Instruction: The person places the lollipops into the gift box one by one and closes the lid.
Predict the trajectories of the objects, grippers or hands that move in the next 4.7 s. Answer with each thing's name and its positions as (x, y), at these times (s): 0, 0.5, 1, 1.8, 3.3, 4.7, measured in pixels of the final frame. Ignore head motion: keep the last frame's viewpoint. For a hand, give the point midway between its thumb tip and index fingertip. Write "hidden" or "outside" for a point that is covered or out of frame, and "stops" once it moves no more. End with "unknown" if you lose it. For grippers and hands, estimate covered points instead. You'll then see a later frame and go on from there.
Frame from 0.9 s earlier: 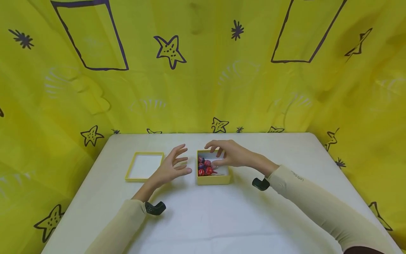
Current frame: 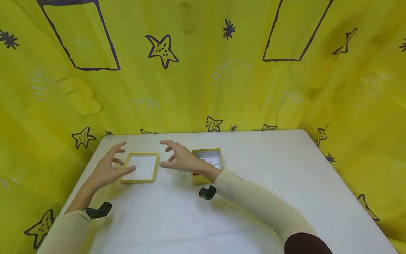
yellow square box lid: (140, 168) (140, 168) (140, 167) (145, 156) (162, 138) (202, 151)
left hand: (132, 155) (131, 162) (131, 164) (136, 149) (149, 140) (189, 158)
right hand: (162, 153) (155, 162) (158, 164) (160, 153) (181, 135) (221, 156)

